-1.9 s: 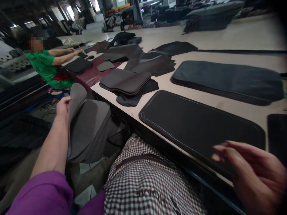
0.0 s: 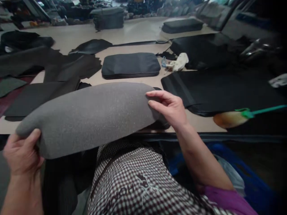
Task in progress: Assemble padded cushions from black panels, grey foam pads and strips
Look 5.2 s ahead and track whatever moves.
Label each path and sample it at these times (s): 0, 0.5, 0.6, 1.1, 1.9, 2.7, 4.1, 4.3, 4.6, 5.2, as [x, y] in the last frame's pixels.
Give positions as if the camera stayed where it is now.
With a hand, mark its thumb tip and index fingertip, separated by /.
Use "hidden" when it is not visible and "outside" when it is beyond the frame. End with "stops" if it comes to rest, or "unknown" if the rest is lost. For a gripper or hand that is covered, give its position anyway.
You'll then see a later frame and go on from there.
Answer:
grey foam pad: [95, 117] [122, 104] [123, 106] [123, 108] [130, 110] [130, 110] [131, 108] [132, 109] stops
left hand: [43, 130]/[31, 125] [93, 110]/[87, 108] [94, 111]/[90, 108] [96, 109]/[92, 108] [96, 108]/[94, 105] [96, 111]/[92, 110] [124, 119]/[125, 106] [112, 109]/[110, 98] [107, 105]/[107, 97] [101, 92]/[100, 87]
right hand: [149, 103]/[147, 96] [165, 109]/[163, 103] [165, 110]/[163, 104] [167, 113]/[165, 107] [162, 119]/[156, 116] [161, 121]/[155, 118] [140, 114]/[140, 103] [141, 113]/[142, 103] [141, 113]/[142, 104] [143, 113]/[142, 104]

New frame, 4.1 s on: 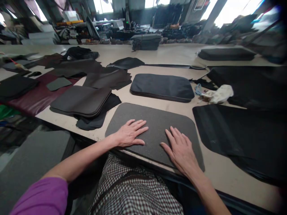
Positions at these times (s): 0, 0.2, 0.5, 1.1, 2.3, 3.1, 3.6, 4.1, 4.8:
left hand: [144, 143]/[148, 128] [133, 127]/[134, 114] [130, 121]/[130, 112] [127, 105]/[127, 101] [123, 107]/[124, 105] [119, 119]/[120, 117] [130, 144]/[143, 132] [130, 132]/[142, 126] [137, 114]/[145, 108]
right hand: [164, 143]/[166, 130] [164, 143]/[167, 131] [165, 142]/[167, 131] [167, 144]/[168, 132] [166, 144]/[168, 132] [166, 144]/[168, 134] [127, 160]/[123, 142] [124, 157]/[120, 138] [124, 159]/[121, 139]

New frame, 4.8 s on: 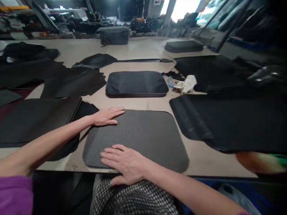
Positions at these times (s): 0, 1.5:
grey foam pad: [136, 139] [145, 138]
left hand: [117, 122]/[124, 112] [169, 150]/[181, 140]
right hand: [110, 186]/[102, 160] [162, 178]/[153, 154]

